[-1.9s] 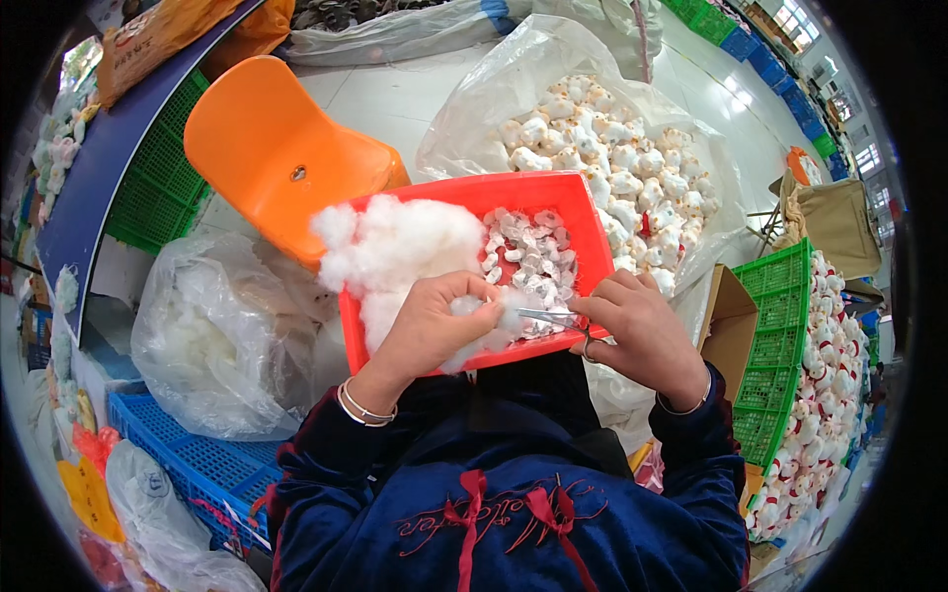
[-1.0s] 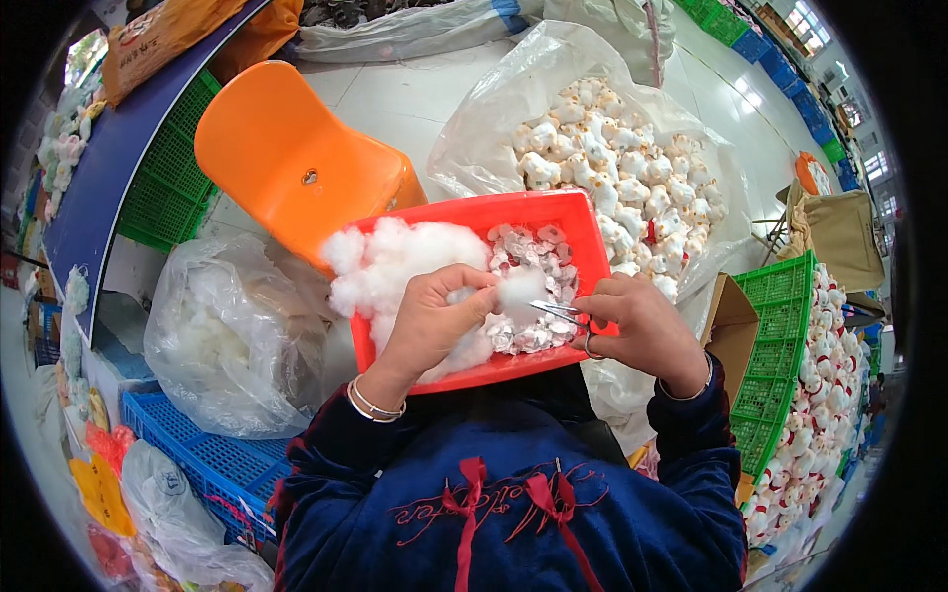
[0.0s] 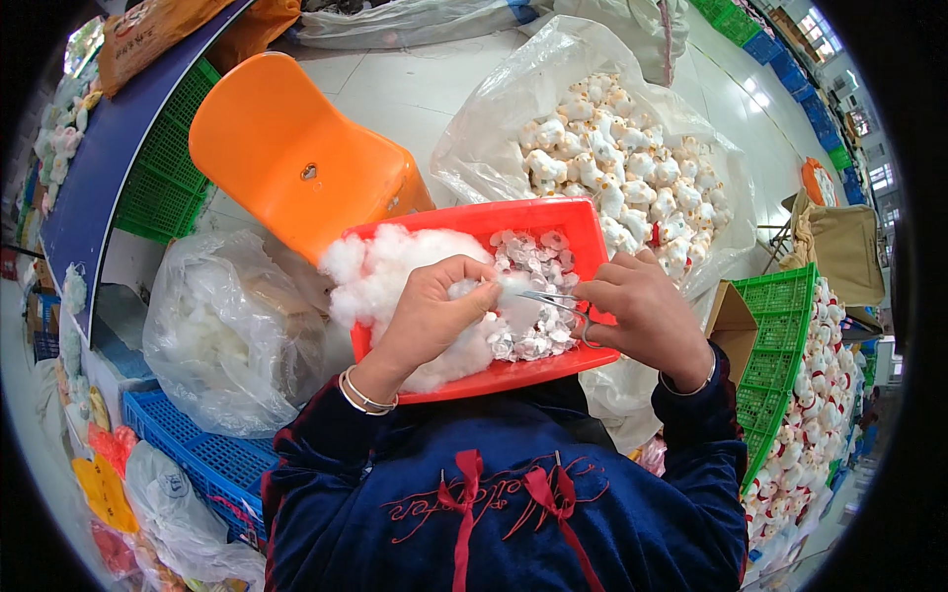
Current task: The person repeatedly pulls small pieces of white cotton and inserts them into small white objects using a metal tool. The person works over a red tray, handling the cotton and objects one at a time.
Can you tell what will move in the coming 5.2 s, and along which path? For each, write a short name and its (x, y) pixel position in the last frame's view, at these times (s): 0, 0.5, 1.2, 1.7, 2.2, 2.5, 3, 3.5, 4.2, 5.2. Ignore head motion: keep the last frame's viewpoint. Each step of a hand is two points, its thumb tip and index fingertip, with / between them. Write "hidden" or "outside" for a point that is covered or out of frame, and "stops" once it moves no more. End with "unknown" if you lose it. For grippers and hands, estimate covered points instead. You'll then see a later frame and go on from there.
metal forceps: (557, 300) (566, 299) (554, 292) (557, 299) (556, 301) (547, 296) (550, 294) (575, 317) (501, 333) (553, 282)
small white fabric toy part: (465, 289) (455, 280) (463, 284) (455, 284) (461, 292) (462, 291) (453, 287) (436, 277) (453, 261) (446, 276)
tuft of white cotton: (517, 302) (507, 291) (517, 304) (511, 301) (516, 311) (514, 305) (512, 303) (489, 288) (483, 260) (490, 266)
left hand: (494, 290)/(497, 288) (482, 279)/(485, 273) (486, 277)/(489, 277) (483, 286)/(489, 276) (487, 291)/(490, 287) (488, 291)/(489, 282) (483, 290)/(493, 279) (460, 273)/(463, 267) (447, 251)/(452, 242) (466, 267)/(473, 258)
right hand: (587, 336)/(581, 303) (607, 353)/(596, 287) (593, 328)/(586, 285) (588, 337)/(578, 300) (592, 333)/(582, 290) (588, 335)/(581, 279) (595, 325)/(592, 298) (581, 375)/(578, 292) (518, 366)/(509, 335) (587, 318)/(581, 283)

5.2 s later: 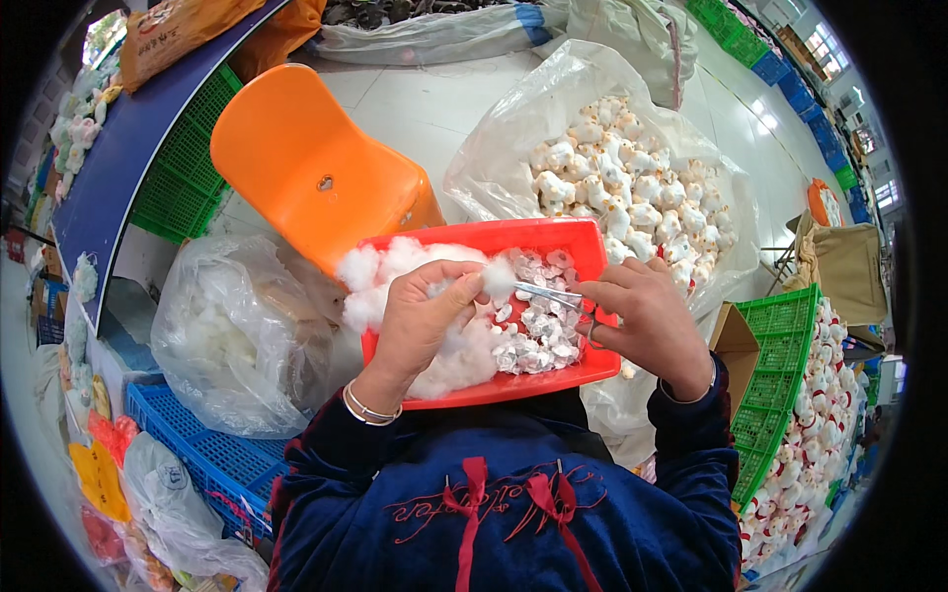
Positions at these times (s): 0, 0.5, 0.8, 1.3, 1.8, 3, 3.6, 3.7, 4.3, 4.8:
metal forceps: (557, 296) (551, 309) (541, 300) (548, 308) (544, 299) (541, 300) (527, 313) (510, 317) (530, 298) (539, 308)
small white fabric toy part: (456, 286) (466, 299) (463, 300) (467, 300) (459, 291) (460, 289) (458, 291) (449, 285) (452, 283) (471, 300)
tuft of white cotton: (498, 278) (501, 306) (498, 306) (503, 309) (491, 297) (479, 292) hidden hidden hidden hidden
left hand: (476, 278)/(483, 270) (494, 304)/(496, 299) (485, 303)/(488, 292) (491, 301)/(497, 292) (480, 286)/(483, 284) (462, 284)/(467, 280) (476, 288)/(478, 278) (471, 279)/(472, 267) (468, 278)/(472, 272) (477, 295)/(480, 292)
right hand: (589, 331)/(584, 297) (590, 340)/(576, 301) (584, 339)/(574, 286) (594, 338)/(574, 306) (590, 325)/(580, 292) (585, 327)/(571, 270) (557, 352)/(554, 329) (522, 374)/(526, 359) (560, 337)/(563, 295) (579, 341)/(569, 302)

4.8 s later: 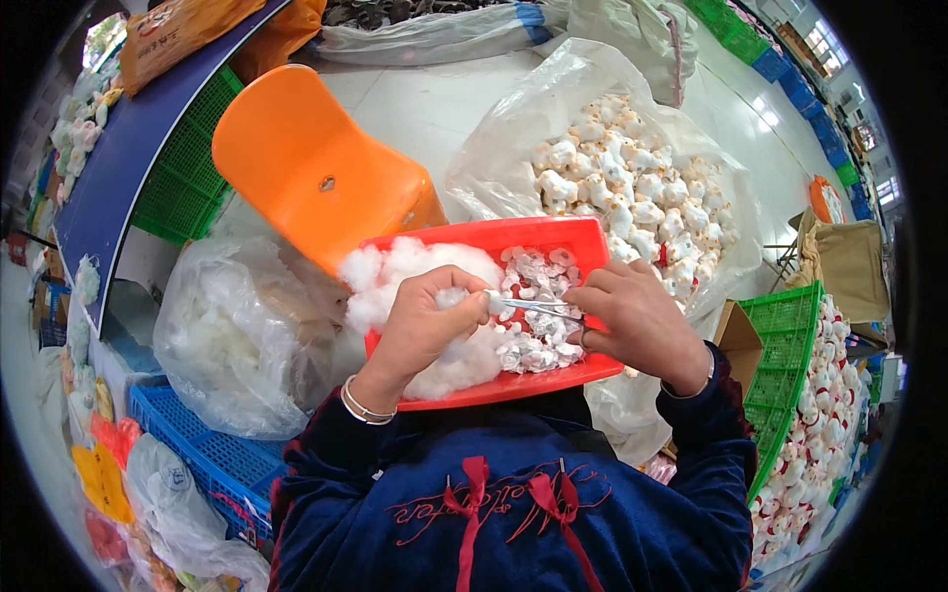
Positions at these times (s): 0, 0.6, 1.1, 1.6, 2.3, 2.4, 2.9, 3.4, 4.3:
metal forceps: (542, 306) (539, 291) (544, 297) (502, 321) (521, 285) (524, 276) (515, 292) (521, 281) (531, 297)
small white fabric toy part: (474, 299) (465, 283) (473, 288) (474, 260) (456, 251) (464, 254) (464, 253) (461, 253) (468, 285)
left hand: (480, 294)/(483, 291) (467, 280)/(472, 274) (483, 288)/(490, 284) (479, 273)/(475, 255) (465, 255)/(466, 252) (469, 262)/(469, 252) (469, 263)/(471, 259) (470, 261)/(469, 255) (469, 282)/(479, 267)
right hand: (583, 340)/(573, 300) (588, 327)/(568, 269) (587, 327)/(570, 295) (494, 375)/(497, 360) (539, 336)/(549, 289) (538, 333)/(551, 278) (524, 344)/(535, 314) (542, 331)/(546, 271) (573, 328)/(562, 294)

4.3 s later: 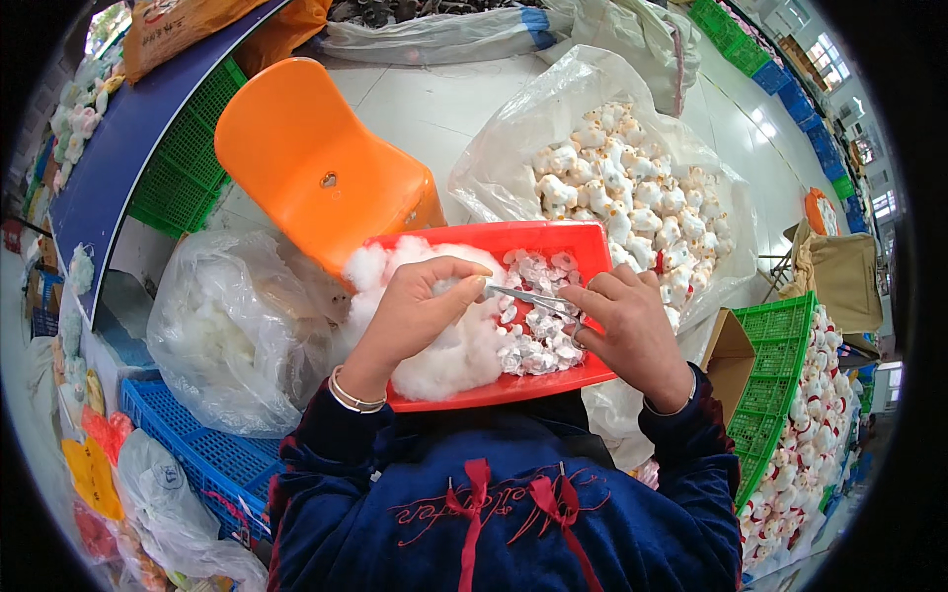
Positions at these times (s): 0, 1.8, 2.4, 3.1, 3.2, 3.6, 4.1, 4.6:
metal forceps: (536, 300) (534, 298) (533, 298) (560, 322) (554, 319) (578, 316) (583, 304) (571, 326)
small white fabric toy part: (474, 287) (475, 277) (476, 278) (513, 298) (511, 290) hidden hidden hidden
small white fabric toy part: hidden hidden hidden hidden hidden hidden (526, 296) (503, 326)
left hand: (476, 284)/(485, 269) (475, 283)/(485, 266) (473, 278)/(484, 271) (505, 297)/(515, 289) (506, 294)/(514, 285) (503, 286)/(507, 273) (479, 293)/(489, 287) (497, 300)/(533, 313)
right hand: (576, 333)/(567, 298) (570, 338)/(566, 300) (570, 341)/(569, 306) (592, 359)/(588, 329) (591, 361)/(586, 330) (611, 334)/(601, 313) (621, 331)/(612, 315) (607, 358)/(600, 331)

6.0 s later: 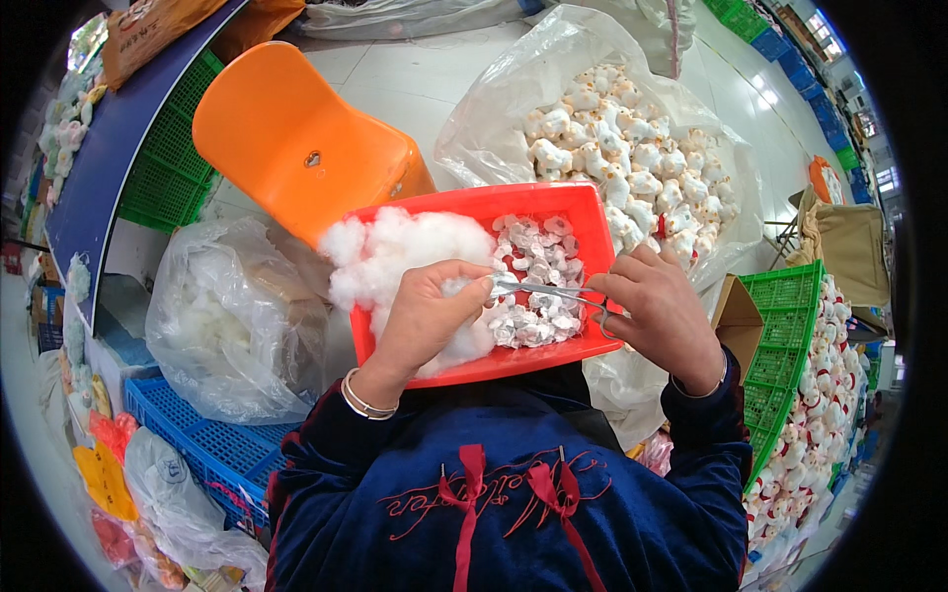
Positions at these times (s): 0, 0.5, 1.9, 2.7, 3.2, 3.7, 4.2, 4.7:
metal forceps: (554, 290) (548, 292) (548, 305) (550, 331) (562, 324) (564, 307) (563, 314) (548, 308)
small white fabric toy part: (486, 284) (487, 286) (499, 280) (500, 310) (497, 296) (498, 285) (493, 279) (497, 274)
left hand: (488, 285)/(496, 280) (491, 286)/(496, 284) (490, 276)/(492, 276) (523, 327)/(537, 288) (494, 298)/(496, 293) (481, 278)/(477, 296) (491, 279)/(493, 282) (487, 270)/(496, 272)
right hand: (604, 316)/(594, 289) (586, 333)/(582, 265) (577, 356)/(575, 319) (574, 379)/(570, 347) (591, 379)/(593, 345) (609, 353)/(609, 319) (607, 350)/(604, 310) (581, 353)/(580, 324)

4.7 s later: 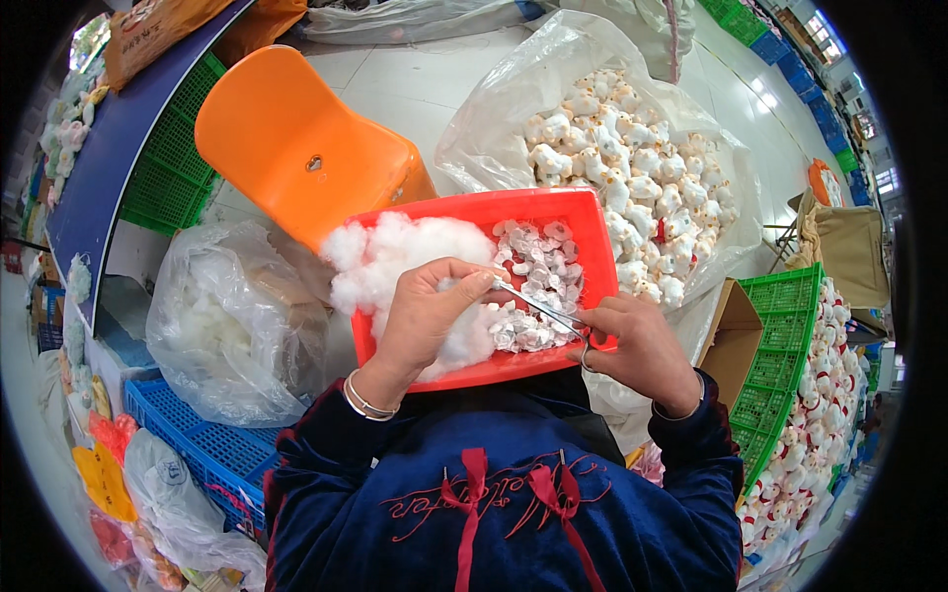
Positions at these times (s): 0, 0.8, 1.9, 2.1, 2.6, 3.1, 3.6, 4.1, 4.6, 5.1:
metal forceps: (548, 312) (542, 321) (560, 343) (558, 343) (551, 350) (562, 349) (578, 357) (584, 334) (588, 332) (612, 332)
small white fabric toy part: (498, 278) (503, 294) (514, 322) (512, 323) (493, 328) (513, 325) (542, 337) (529, 312) (531, 308) (550, 302)
left hand: (487, 275)/(496, 277) (492, 286)/(499, 287) (502, 324)/(504, 320) (504, 330)/(503, 328) (491, 337)/(493, 325) (502, 333)/(504, 328) (462, 314)/(462, 309) (521, 314)/(524, 311) (536, 325)/(543, 298) (461, 284)/(468, 280)
right hand: (581, 357)/(580, 329) (560, 383)/(566, 335) (581, 389)/(584, 358) (581, 387)/(589, 356) (582, 399)/(582, 371) (585, 392)/(590, 365) (596, 396)/(601, 375) (609, 383)/(618, 359) (612, 381)/(621, 359) (630, 388)/(636, 368)

